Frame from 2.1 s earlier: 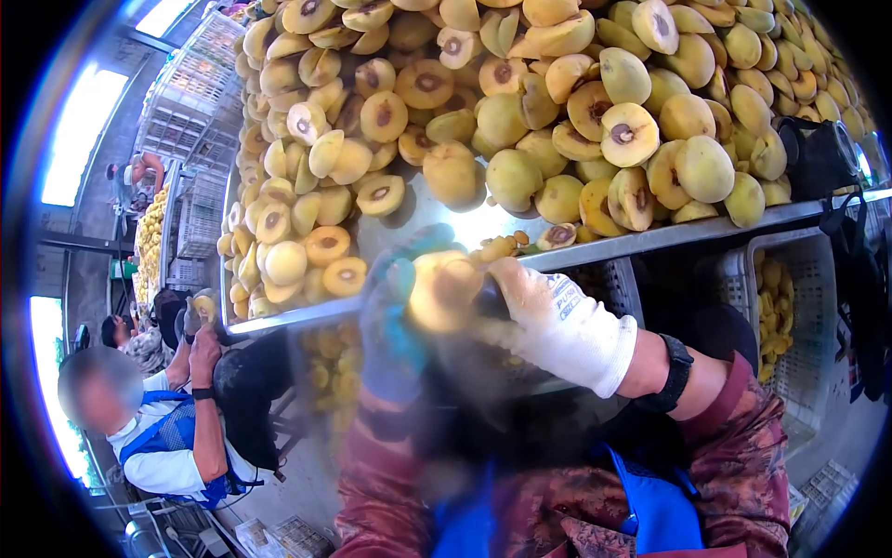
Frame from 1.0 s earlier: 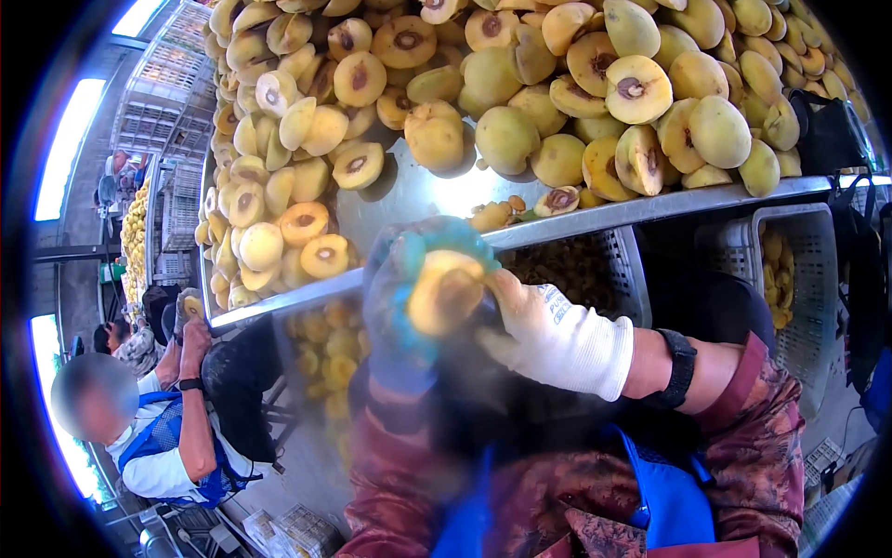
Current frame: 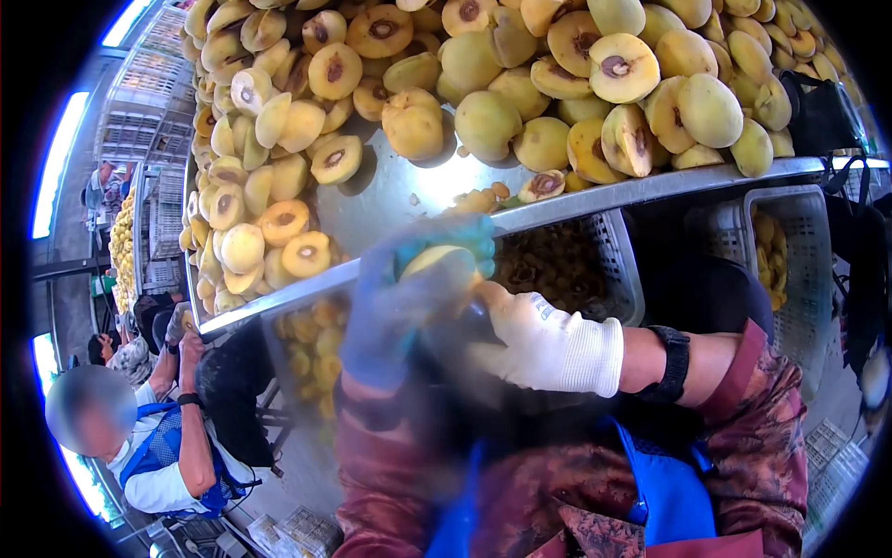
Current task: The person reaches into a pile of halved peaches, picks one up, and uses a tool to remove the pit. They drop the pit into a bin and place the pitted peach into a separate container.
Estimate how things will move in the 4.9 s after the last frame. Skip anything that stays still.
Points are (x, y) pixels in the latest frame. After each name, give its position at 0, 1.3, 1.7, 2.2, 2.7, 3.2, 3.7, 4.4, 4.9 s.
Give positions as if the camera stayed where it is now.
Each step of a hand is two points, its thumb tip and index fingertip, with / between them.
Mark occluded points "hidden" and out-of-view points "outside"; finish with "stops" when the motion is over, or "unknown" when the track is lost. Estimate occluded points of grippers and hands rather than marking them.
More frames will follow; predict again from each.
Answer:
black-handled pitting tool: (475, 314) (483, 349) (472, 366) (450, 311) (458, 305) (465, 299) (448, 259) (441, 262) (429, 281)
yellow peach half: (440, 273) (434, 281) (433, 289) (406, 274) hidden hidden hidden hidden hidden
yellow peach half: (336, 159) (336, 159) (336, 159) (336, 159) (336, 159) (352, 166) (383, 226) (396, 243) (389, 257)
peach pit: (334, 158) (334, 158) (334, 158) (334, 158) (334, 158) (349, 184) (375, 227) (400, 243) (397, 261)
left hand: (453, 258)/(469, 222) (456, 279)/(469, 237) (408, 274)/(460, 224) (368, 241)/(395, 209) (262, 287)/(238, 263) (353, 176)/(332, 155) (332, 213)/(361, 188) (360, 229)/(379, 182) (334, 247)/(371, 197)
right hand: (471, 354)/(478, 309) (459, 387)/(466, 375) (452, 404)/(486, 415) (457, 333)/(457, 295) (537, 287)/(532, 285) (484, 319)/(478, 288) (434, 298)/(439, 243) (440, 288)/(448, 250) (429, 298)/(429, 265)

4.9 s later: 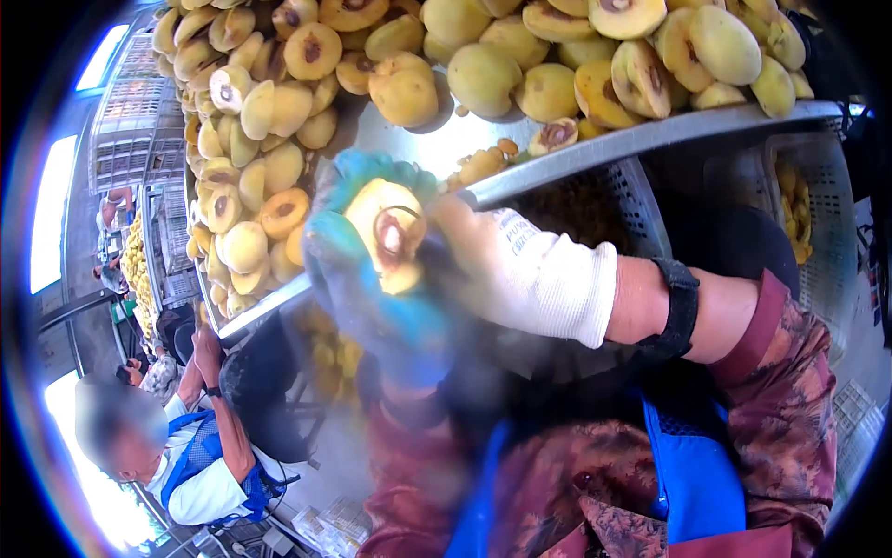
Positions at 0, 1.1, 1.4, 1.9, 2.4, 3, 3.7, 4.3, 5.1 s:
black-handled pitting tool: (438, 254) (445, 277) (459, 287) (466, 302) (448, 325) (469, 313) (459, 270) (448, 218) (437, 250)
yellow peach half: (386, 233) (406, 243) (422, 237) (433, 238) (401, 247) (309, 267) hidden hidden hidden
golden peach half: (404, 89) (404, 89) (404, 89) (404, 89) (404, 89) (404, 89) (409, 85) (377, 214) (397, 228)
peach pit: (394, 237) (405, 252) (416, 252) hidden hidden (438, 309) hidden hidden hidden
peach pit: hidden hidden hidden hidden hidden hidden hidden (373, 213) (397, 227)
left hand: (318, 232)/(358, 170) (320, 222)/(393, 166) (350, 220)/(406, 163) (412, 210)/(444, 181) (345, 239)/(427, 180) (241, 280)/(268, 235) (429, 95)/(388, 72) (298, 192)/(379, 144) (355, 205)/(385, 163)
right hand: (440, 272)/(436, 236) (452, 316)/(450, 272) (451, 327)/(451, 294) (458, 350)/(449, 325) (426, 377)/(472, 384) (492, 315)/(484, 293) (538, 281)/(531, 266) (448, 252)/(460, 198) (445, 274)/(445, 237)

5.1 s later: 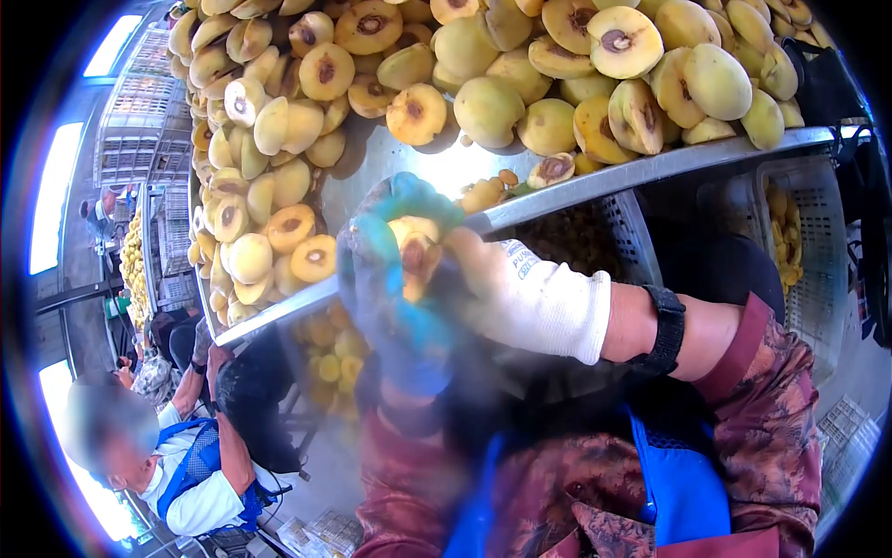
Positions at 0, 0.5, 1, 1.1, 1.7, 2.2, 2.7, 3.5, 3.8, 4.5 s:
black-handled pitting tool: (447, 276) (476, 310) (476, 323) (476, 314) (475, 272) (474, 222) (454, 250) (488, 310) (461, 327) hidden
golden peach half: (414, 255) (442, 271) (361, 284) hidden hidden hidden hidden hidden hidden hidden
orange-yellow peach half: (417, 114) (417, 114) (417, 114) (417, 114) (421, 103) (412, 176) (414, 237) (458, 249) (415, 261) hidden
peach pit: (415, 255) (435, 289) (449, 311) hidden hidden hidden hidden hidden hidden hidden
left hand: (379, 234)/(404, 192) (451, 252)/(477, 230) (304, 262)/(343, 223) (292, 322)/(277, 304) (420, 111)/(399, 70) (385, 164)/(377, 128) (392, 215)/(396, 182) (409, 221)/(443, 197) (368, 241)/(387, 198) (504, 118)/(450, 86)
right hand: (453, 300)/(455, 264) (480, 355)/(488, 328) (505, 343)/(475, 315) (551, 308)/(539, 299) (540, 325)/(529, 307) (461, 260)/(480, 215) (462, 273)/(473, 246) (469, 357)/(481, 352) (470, 368)/(460, 340) (555, 315)/(548, 304)

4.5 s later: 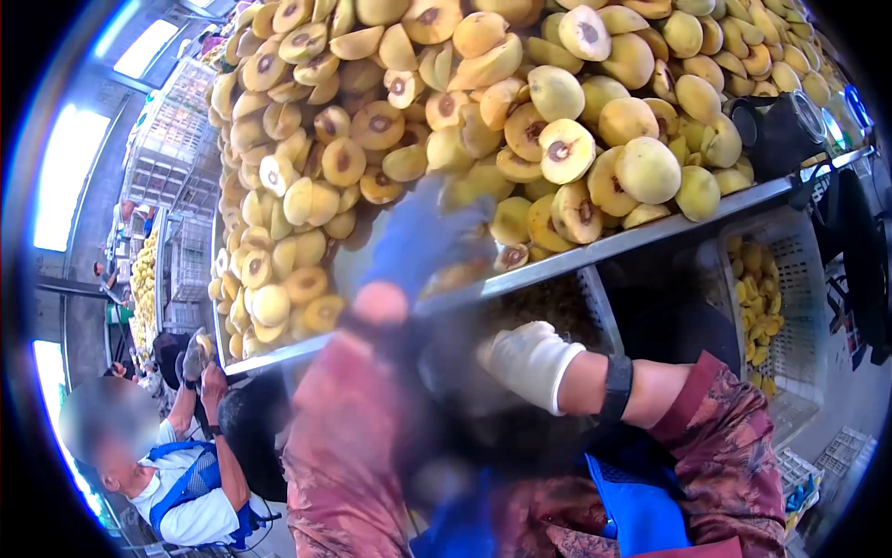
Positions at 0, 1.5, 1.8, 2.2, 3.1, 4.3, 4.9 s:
black-handled pitting tool: hidden (432, 342) (443, 361) (441, 360) hidden (434, 329) (452, 355)
greenish-yellow peach half: (471, 204) (410, 309) (437, 321) (417, 304) hidden hidden hidden
pale yellow peach half: (276, 174) (276, 174) (276, 174) (276, 174) (274, 173) (399, 311) (433, 321)
peach pit: hidden hidden hidden hidden hidden (398, 320) (397, 342)
left hand: (470, 219)/(435, 190) (381, 301)/(391, 265) (409, 314)/(434, 281) (353, 289)/(399, 258) (323, 207)/(303, 167) (390, 294)/(400, 271) (420, 301)/(441, 291)
right hand: (511, 372)/(505, 362) (431, 371)/(436, 336) (431, 398)/(440, 390) (443, 393)/(446, 377) (492, 379)/(490, 372) (434, 348)/(441, 322) (447, 383)/(453, 361)

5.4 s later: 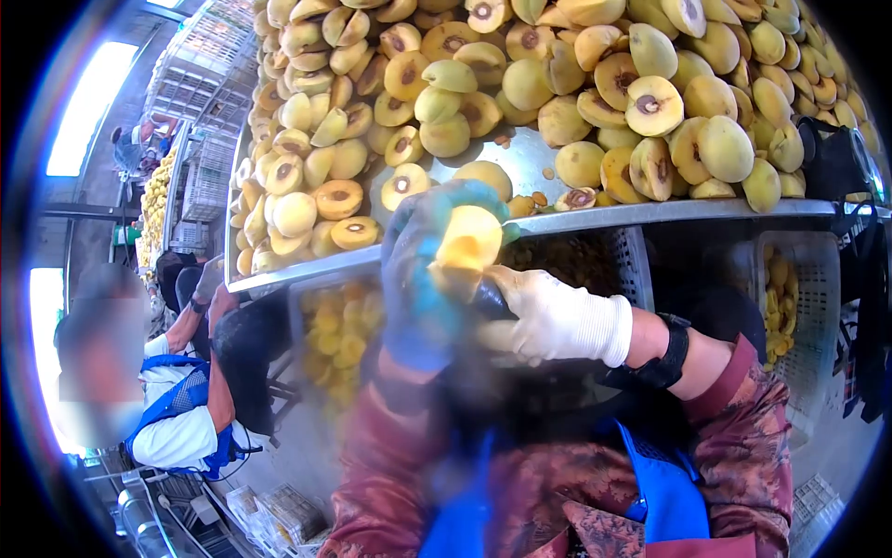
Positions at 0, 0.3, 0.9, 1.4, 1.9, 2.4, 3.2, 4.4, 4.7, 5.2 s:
black-handled pitting tool: (489, 300) (490, 312) (502, 300) (487, 250) (485, 252) (474, 265) (461, 261) (456, 268) (469, 285) (497, 302)
pale yellow peach half: (468, 243) (414, 258) hidden hidden hidden hidden hidden hidden hidden hidden
yellow peach half: (406, 188) (406, 188) (423, 193) (457, 222) (462, 228) (456, 233) (441, 233) (434, 233) (452, 244) (492, 253)
peach pit: (454, 280) (464, 315) hidden hidden hidden hidden hidden hidden hidden hidden
peach pit: (401, 184) (401, 184) (426, 209) (445, 229) (461, 231) (465, 239) (455, 242) (444, 248) (454, 257) hidden
left hand: (437, 213)/(475, 197) (373, 220)/(418, 195) (429, 192)/(407, 155) (444, 209)/(436, 180) (451, 219)/(444, 185) (452, 232)/(448, 190) (452, 238)/(433, 192) (429, 246)/(419, 206) (417, 223)/(442, 195) (476, 226)/(488, 209)
right hand: (483, 334)/(487, 312) (513, 314)/(498, 298) (517, 317)/(514, 290) (474, 277)/(489, 236) (484, 271)/(497, 246) (470, 279)/(475, 255) (468, 285)/(471, 262) (450, 293)/(455, 265) (469, 320)/(468, 308) (483, 333)/(482, 317)

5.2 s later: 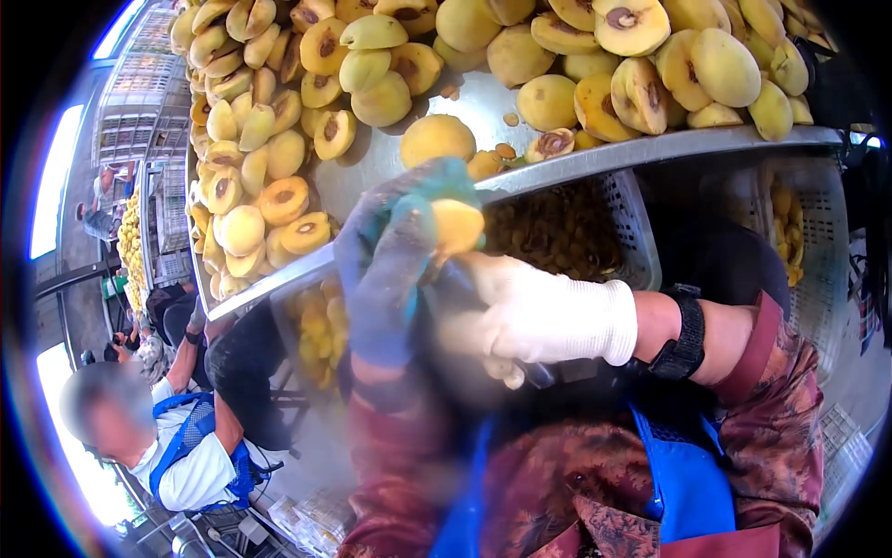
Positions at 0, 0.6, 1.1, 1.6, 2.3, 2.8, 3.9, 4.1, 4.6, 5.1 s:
black-handled pitting tool: (460, 294) (489, 346) (429, 333) (447, 295) (476, 232) (450, 208) (428, 248) (435, 257) (448, 257) (463, 287)
yellow peach half: (449, 229) (462, 255) (357, 276) hidden hidden hidden hidden hidden hidden hidden
round yellow peach half: (438, 145) (438, 145) (438, 145) (438, 145) (382, 143) (396, 192) (389, 213) (399, 219) (410, 211) (447, 227)
left hand: (405, 205)/(428, 177) (370, 251)/(453, 174) (278, 271)/(328, 213) (261, 314)/(237, 291) (325, 131)/(360, 100) (312, 173)/(391, 137) (337, 204)/(365, 149) (338, 209)/(374, 153) (380, 215)/(377, 154) (420, 210)/(444, 166)
right hand: (448, 338)/(446, 315) (456, 404)/(502, 402) (441, 362)/(426, 316) (536, 274)/(531, 267) (464, 271)/(469, 226) (446, 234)/(464, 197) (434, 288)/(432, 248) (433, 303)/(423, 261) (450, 291)/(439, 248) (466, 334)/(466, 308)

